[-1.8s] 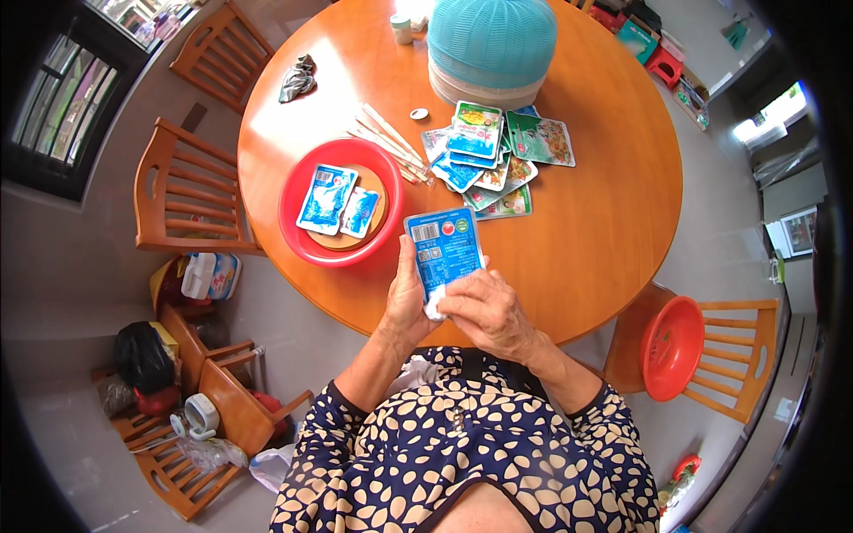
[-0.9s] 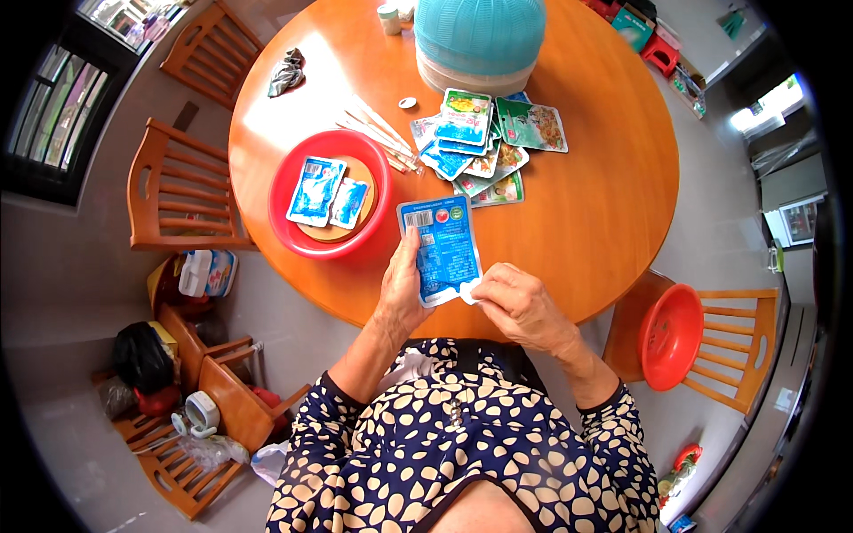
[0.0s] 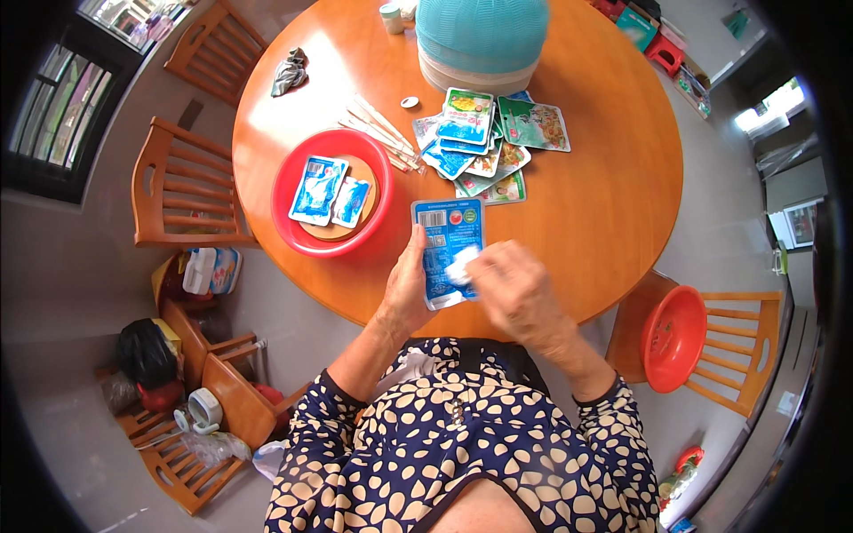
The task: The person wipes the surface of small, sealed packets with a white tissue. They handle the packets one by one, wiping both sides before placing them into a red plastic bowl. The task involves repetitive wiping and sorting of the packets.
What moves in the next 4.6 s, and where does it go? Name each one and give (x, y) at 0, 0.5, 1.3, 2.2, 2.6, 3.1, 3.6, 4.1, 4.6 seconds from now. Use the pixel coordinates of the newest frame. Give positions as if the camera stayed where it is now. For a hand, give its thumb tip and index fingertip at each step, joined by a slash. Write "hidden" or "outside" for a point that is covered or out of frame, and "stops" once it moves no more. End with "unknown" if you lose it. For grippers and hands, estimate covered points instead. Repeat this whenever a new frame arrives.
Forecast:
white tissue: (462, 265) (438, 264) (452, 257) (461, 250) (472, 245) (500, 221) (481, 208) (458, 248) (449, 234)
blue and green sealed packet: (449, 252) (459, 258) (410, 224) (346, 181) stops
blue and green sealed packet: (465, 116) (465, 116) (465, 116) (465, 116) (466, 120) (448, 139) (469, 216) (480, 243) (481, 265)
left hand: (414, 226)/(457, 225) (412, 228)/(461, 233) (391, 209)/(400, 204) (353, 166)/(313, 144) (463, 140)/(428, 114) (444, 163)/(437, 148) (464, 249)/(462, 214) (474, 276)/(469, 230) (475, 295)/(466, 243)
right hand: (481, 280)/(474, 270) (451, 281)/(444, 271) (465, 267)/(461, 261) (470, 260)/(467, 251) (481, 255)/(477, 245) (506, 234)/(507, 224) (495, 217)/(491, 204) (474, 268)/(466, 254) (462, 254)/(457, 239)

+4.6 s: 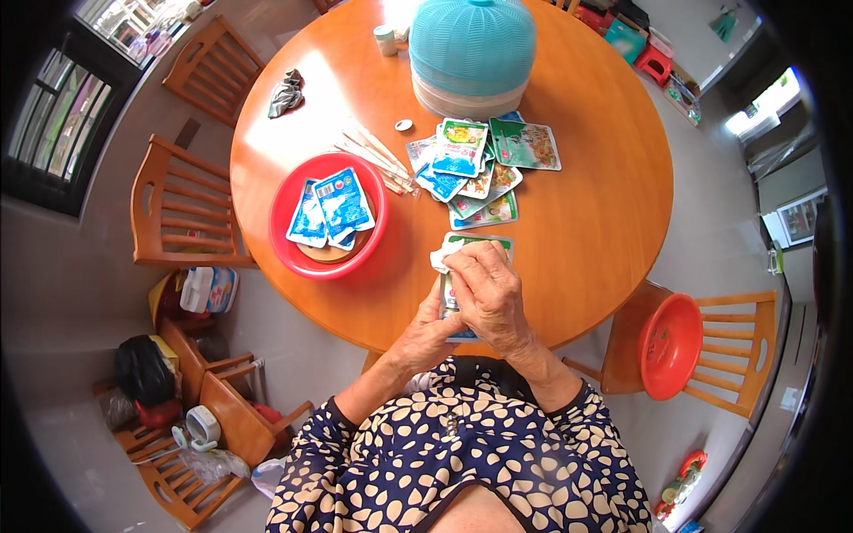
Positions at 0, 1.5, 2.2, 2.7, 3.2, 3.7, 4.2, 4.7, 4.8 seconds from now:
white tissue: (444, 256) (435, 302) (435, 288) (441, 277) (461, 234) (460, 294) (461, 248) (426, 292) (422, 271)
blue and green sealed packet: (476, 285) (457, 271) (444, 257) (439, 262) (446, 271) (444, 268) (450, 277) stops
left hand: (470, 314)/(461, 264) (391, 261)/(460, 252) (411, 252)/(452, 240) (416, 263)/(438, 244) (425, 268)/(441, 249) (424, 265)/(443, 249) (423, 272)/(450, 260) (404, 269)/(450, 263) (403, 271)/(447, 263)
right hand: (457, 275)/(452, 261) (452, 326)/(436, 308) (450, 300)/(445, 288) (459, 289)/(449, 278) (472, 251)/(467, 237) (470, 308)/(466, 295) (471, 267)/(462, 248) (440, 306)/(430, 292) (433, 291)/(425, 277)

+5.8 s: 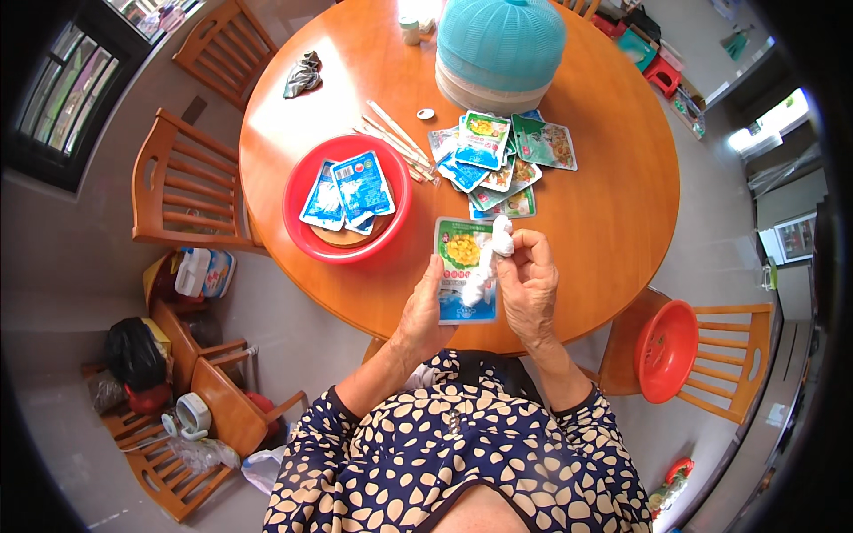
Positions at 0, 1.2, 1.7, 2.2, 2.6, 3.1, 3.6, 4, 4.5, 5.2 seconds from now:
white tissue: (490, 256) (477, 233) (485, 218) (472, 227) (462, 236) (448, 249) (442, 237) (492, 219) (448, 252) (446, 244)
blue and green sealed packet: (465, 270) (464, 265) (466, 262) (458, 252) (461, 250) (457, 258) (469, 265) (466, 265) (458, 259) (469, 265)
left hand: (433, 255)/(468, 252) (433, 256)/(461, 249) (439, 251)/(464, 241) (433, 243)/(455, 233) (455, 247)/(432, 226) (441, 265)/(462, 245) (465, 294)/(462, 240) (465, 294)/(462, 241) (449, 293)/(452, 237) (416, 246)/(470, 245)
right hand: (492, 262)/(504, 240) (476, 247)/(477, 226) (493, 232)/(494, 218) (482, 248)/(478, 234) (494, 241)/(480, 229) (463, 265)/(458, 252) (459, 263)/(447, 238) (497, 239)/(499, 220) (465, 275)/(458, 251) (463, 272)/(454, 247)

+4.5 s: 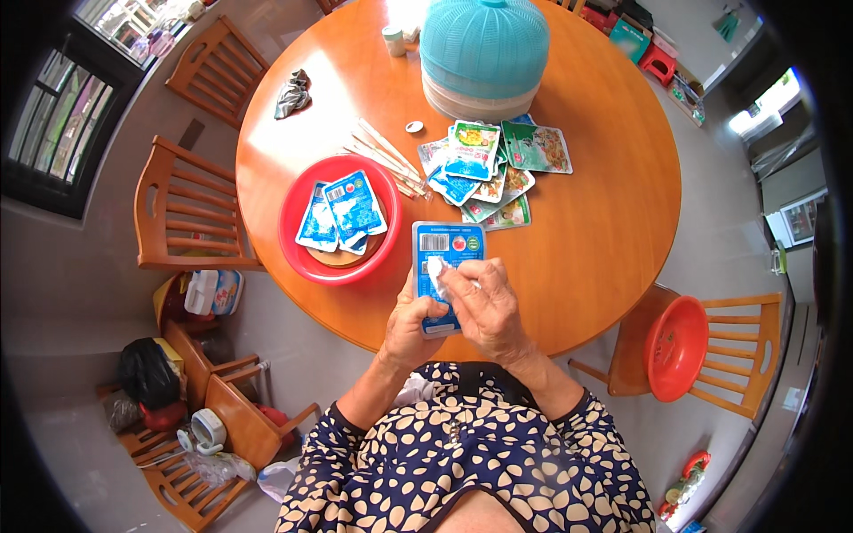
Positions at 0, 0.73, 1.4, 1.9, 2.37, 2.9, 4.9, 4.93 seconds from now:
white tissue: (436, 272) (434, 264) (438, 274) (460, 283) (478, 250) (471, 263) (441, 279) (441, 279)
blue and green sealed packet: (448, 277) (459, 282) (452, 270) (445, 273) (441, 268) (452, 273) (320, 230) (321, 230)
left hand: (440, 311)/(442, 255) (405, 266)/(460, 262) (411, 263)/(448, 250) (411, 261)/(446, 249) (405, 258)/(441, 243) (420, 262)/(453, 249) (309, 226)/(291, 216) (308, 226)/(290, 215)
right hand: (455, 293)/(445, 271) (453, 290)/(441, 267) (454, 292)/(446, 271) (471, 304)/(465, 285) (484, 276)/(480, 256) (483, 288)/(478, 263) (455, 289)/(443, 277) (455, 289)/(443, 277)

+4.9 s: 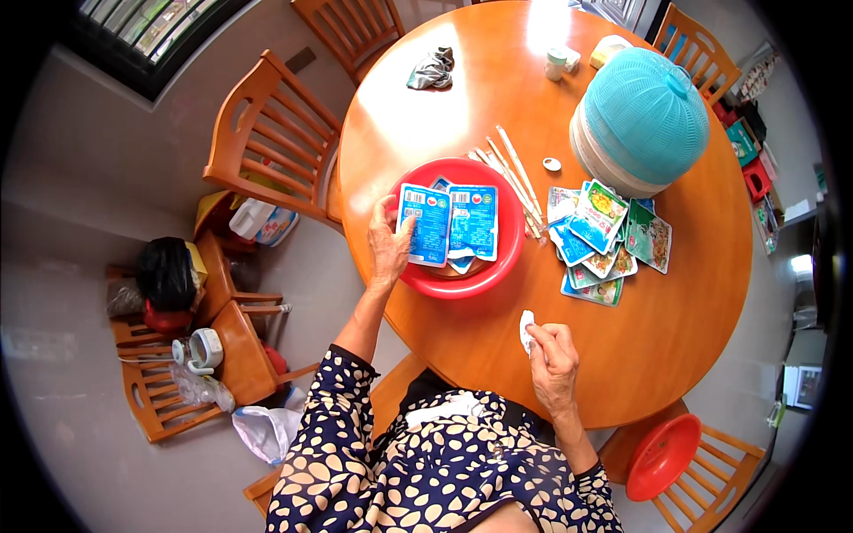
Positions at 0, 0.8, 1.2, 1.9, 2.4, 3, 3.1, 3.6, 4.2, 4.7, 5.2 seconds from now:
white tissue: (528, 329) (555, 332) (572, 321) (586, 307) (568, 313) (535, 319) (538, 313) (574, 302) (561, 299) (545, 297) (544, 310)
blue and green sealed packet: (598, 216) (598, 216) (592, 216) (588, 282) (578, 322) (550, 338) (549, 338) (553, 342) (558, 325) (553, 328) (553, 319)
left hand: (412, 216)/(397, 196) (566, 234)/(561, 208) (577, 236)/(559, 197) (567, 299)/(565, 276) (558, 340)/(562, 314) (519, 343)/(553, 310) (521, 351)/(554, 312) (532, 359)/(561, 314) (539, 339)/(564, 307) (531, 338)/(558, 306) (533, 334)/(561, 307)
right hand: (535, 344)/(531, 330) (558, 344)/(559, 331) (573, 336)/(576, 322) (586, 327)/(593, 313) (572, 331)/(575, 320) (546, 332)/(548, 318) (549, 327)/(552, 313) (572, 320)/(578, 312) (565, 313)/(569, 307) (555, 311)/(558, 304) (557, 318)/(559, 314)

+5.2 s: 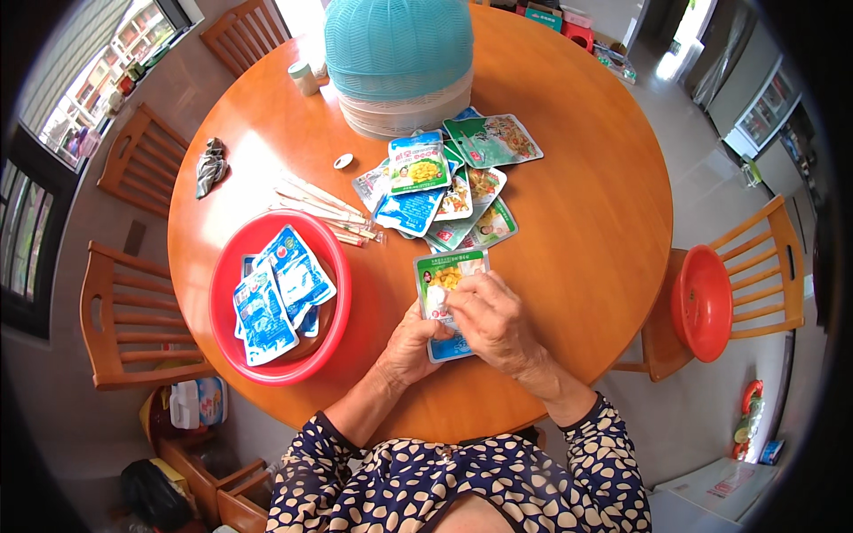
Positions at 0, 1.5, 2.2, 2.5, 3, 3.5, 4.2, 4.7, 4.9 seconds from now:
white tissue: (436, 302) (425, 295) (461, 255) (484, 298) (461, 284) (446, 283) (454, 350) (464, 282) (440, 283)
left hand: (449, 337)/(460, 284) (408, 274)/(453, 268) (424, 272)/(462, 265) (423, 275)/(463, 267) (432, 279)/(472, 274) (419, 275)/(474, 272) (417, 273)/(483, 274) (422, 276)/(476, 272) (422, 278)/(473, 275)
right hand: (459, 299)/(455, 292) (446, 296)/(434, 282) (476, 267)/(473, 258) (484, 322)/(484, 304) (477, 294)/(470, 286) (467, 304)/(455, 294) (460, 357)/(452, 351) (474, 291)/(466, 276) (453, 291)/(442, 277)

